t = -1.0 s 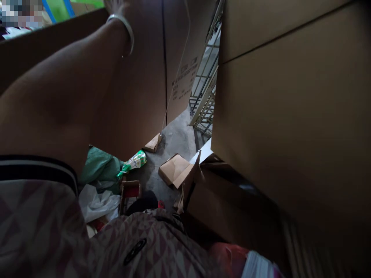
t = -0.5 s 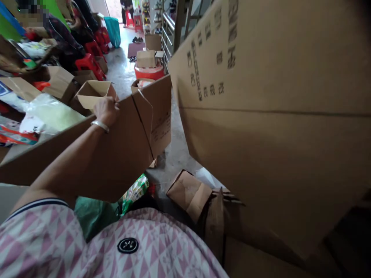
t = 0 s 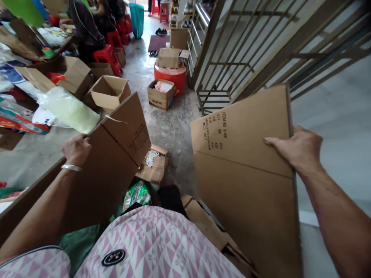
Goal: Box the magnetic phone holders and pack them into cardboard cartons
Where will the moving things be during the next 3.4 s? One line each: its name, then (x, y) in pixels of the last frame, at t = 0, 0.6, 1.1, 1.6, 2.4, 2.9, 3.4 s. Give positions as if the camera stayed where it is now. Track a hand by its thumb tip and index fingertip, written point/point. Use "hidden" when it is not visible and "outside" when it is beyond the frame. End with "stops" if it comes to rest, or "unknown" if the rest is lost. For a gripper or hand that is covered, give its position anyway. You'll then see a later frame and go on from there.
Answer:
flattened brown carton with white string: (93, 178) (126, 156) (130, 151) (110, 137) (53, 138) outside hidden
flattened brown printed carton: (249, 178) (215, 122) (175, 101) (120, 87) (45, 99) (0, 107) outside
left hand: (88, 137)/(87, 136) (113, 140)/(110, 143) (115, 141)/(112, 146) (92, 135)/(94, 138) (54, 137)/(62, 141) outside/(8, 151) unknown
right hand: (263, 131)/(284, 138) (223, 116)/(229, 117) (179, 93)/(178, 95) (123, 78)/(125, 82) (40, 94)/(40, 95) outside outside

